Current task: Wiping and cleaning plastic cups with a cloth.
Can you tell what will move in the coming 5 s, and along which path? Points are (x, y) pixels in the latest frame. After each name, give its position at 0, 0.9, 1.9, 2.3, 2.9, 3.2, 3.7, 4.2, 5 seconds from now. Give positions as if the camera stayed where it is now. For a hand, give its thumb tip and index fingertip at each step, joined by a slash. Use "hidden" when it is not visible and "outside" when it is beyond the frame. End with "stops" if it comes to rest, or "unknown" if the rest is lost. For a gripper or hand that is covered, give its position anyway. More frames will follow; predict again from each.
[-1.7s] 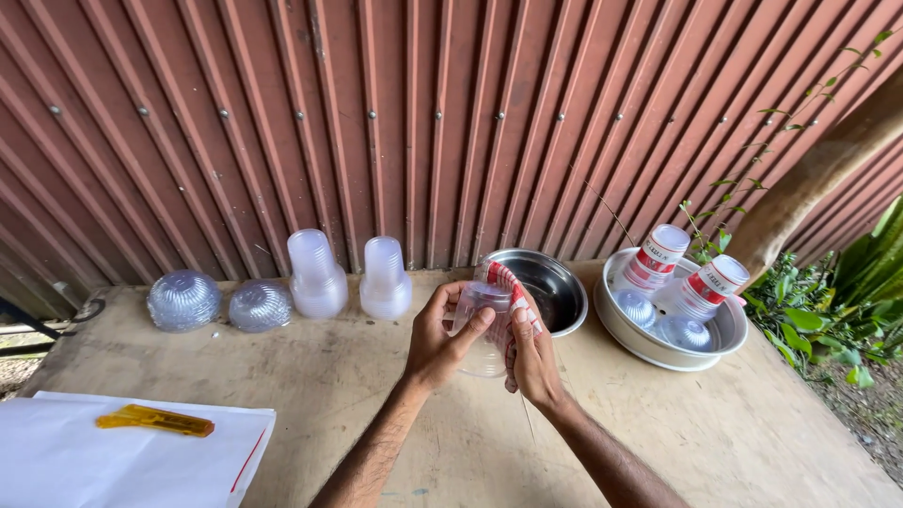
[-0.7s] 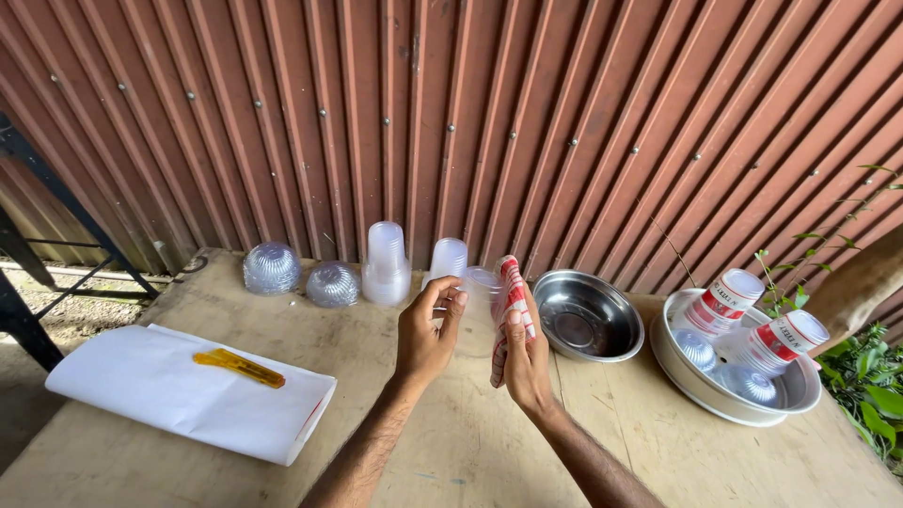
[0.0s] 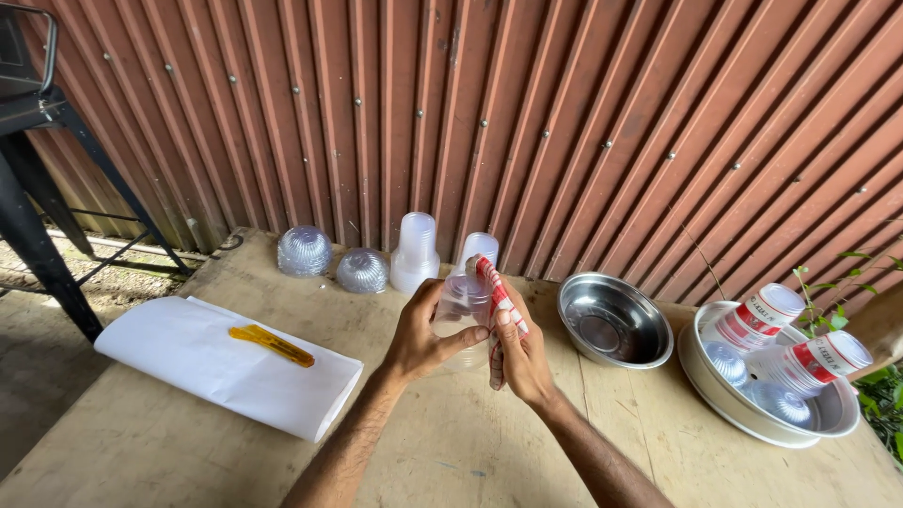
clear plastic cup: (463, 317) (378, 324) (275, 321) (257, 336) (240, 352) (247, 350) (284, 330) (322, 325) (405, 325)
red and white checked cloth: (498, 301) (398, 309) (310, 330) (283, 332) (255, 334) (267, 331) (320, 323) (356, 309) (420, 291)
left hand: (486, 332)/(465, 285) (395, 348)/(375, 288) (273, 338)/(253, 293) (260, 352)/(231, 306) (263, 363)/(218, 321) (276, 356)/(227, 314) (305, 344)/(268, 302) (341, 339)/(310, 296) (425, 344)/(399, 293)
right hand: (500, 309)/(490, 267) (393, 304)/(387, 291) (296, 329)/(294, 317) (274, 326)/(266, 311) (252, 344)/(238, 323) (269, 343)/(252, 327) (320, 322)/(308, 319) (356, 308)/(342, 301) (417, 307)/(397, 283)

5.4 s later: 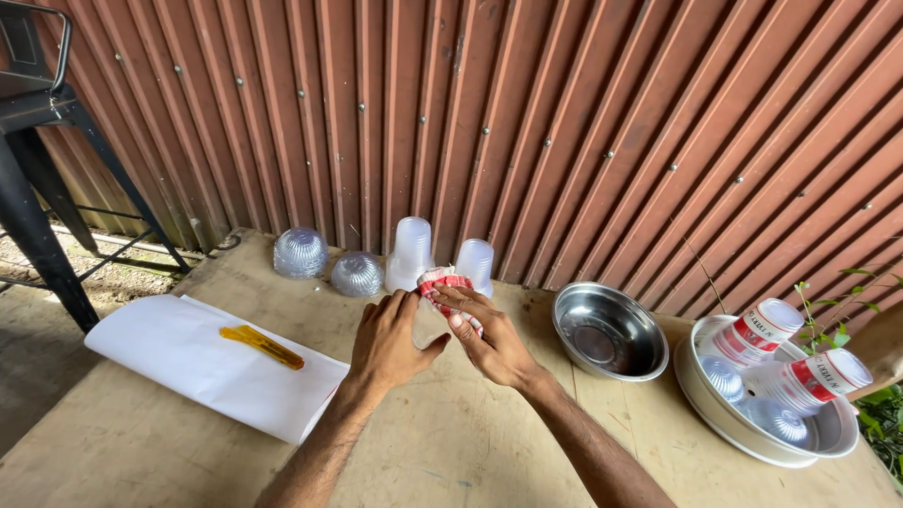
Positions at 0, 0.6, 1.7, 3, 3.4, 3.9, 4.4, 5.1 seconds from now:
clear plastic cup: (427, 325) (477, 338) (547, 333) (601, 335) (615, 349) (634, 352) (672, 357) (682, 367)
red and white checked cloth: (444, 289) (497, 297) (574, 317) (627, 325) (632, 342) (645, 354) (677, 370) (726, 373)
left hand: (447, 343)/(422, 301) (514, 347)/(480, 299) (550, 327)/(521, 295) (624, 347)/(584, 297) (632, 356)/(609, 310) (646, 349)/(631, 314) (690, 359)/(663, 325) (701, 375)/(674, 334)
right hand: (449, 317)/(431, 296) (507, 315)/(484, 290) (572, 314)/(558, 293) (636, 341)/(633, 305) (665, 341)/(606, 319) (672, 340)/(617, 326) (692, 362)/(670, 347) (744, 372)/(714, 333)

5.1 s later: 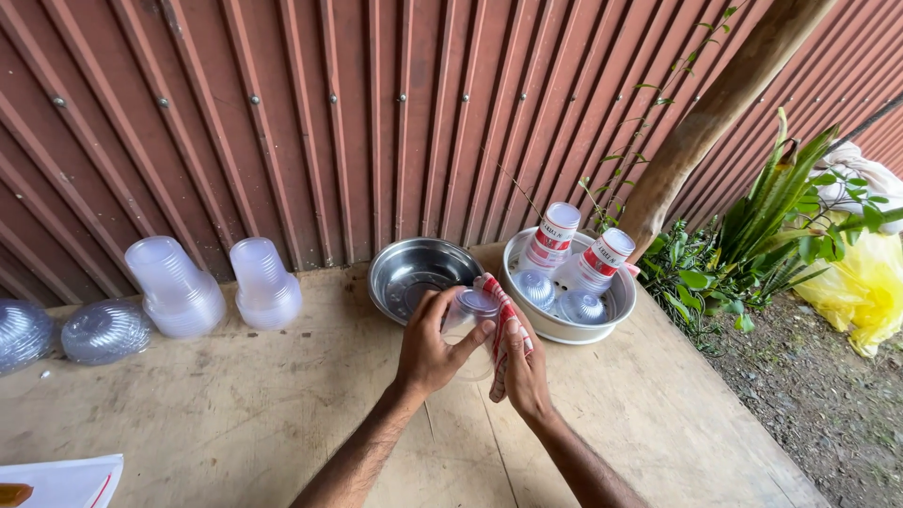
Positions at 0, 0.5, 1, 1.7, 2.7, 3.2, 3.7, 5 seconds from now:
clear plastic cup: (468, 329) (440, 348) (382, 357) (340, 343) (322, 356) stops
red and white checked cloth: (504, 322) (461, 330) (392, 342) (341, 338) (317, 340) (346, 324) (402, 288) (434, 259)
left hand: (493, 325)/(465, 289) (461, 367)/(437, 326) (396, 378)/(367, 343) (338, 368)/(304, 328) (320, 369)/(283, 327) (345, 338)/(311, 272) (385, 255)/(372, 271) (426, 246)/(409, 230)
right hand: (512, 320)/(491, 281) (459, 356)/(450, 317) (382, 390)/(372, 353) (331, 384)/(327, 354) (349, 378)/(308, 354) (348, 314)/(336, 297) (396, 298)/(417, 230) (442, 250)/(448, 225)

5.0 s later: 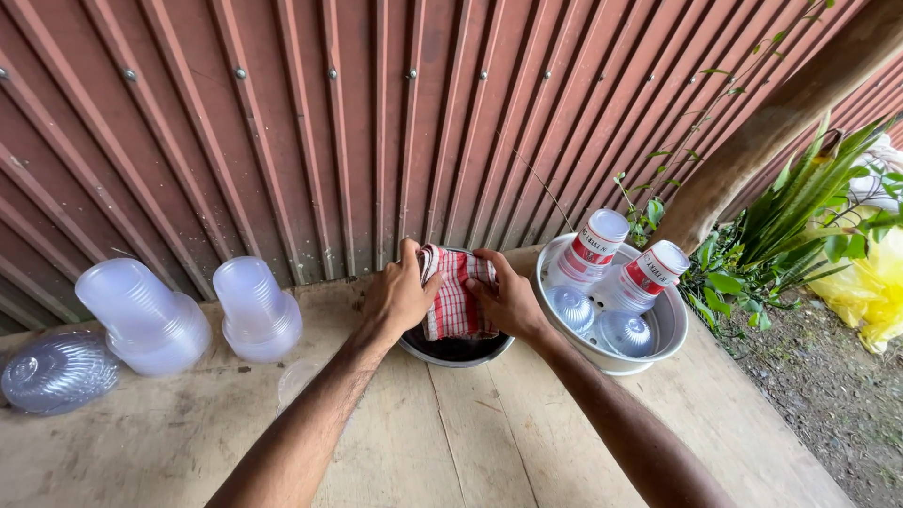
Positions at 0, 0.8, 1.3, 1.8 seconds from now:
red and white checked cloth: (454, 294) (454, 306) (453, 317) (426, 345)
left hand: (446, 278)/(423, 256) (443, 304)/(430, 275) (449, 315)/(435, 284) (403, 360)/(385, 332)
right hand: (465, 284)/(472, 251) (461, 312)/(459, 284) (458, 314)/(450, 284) (419, 349)/(406, 310)

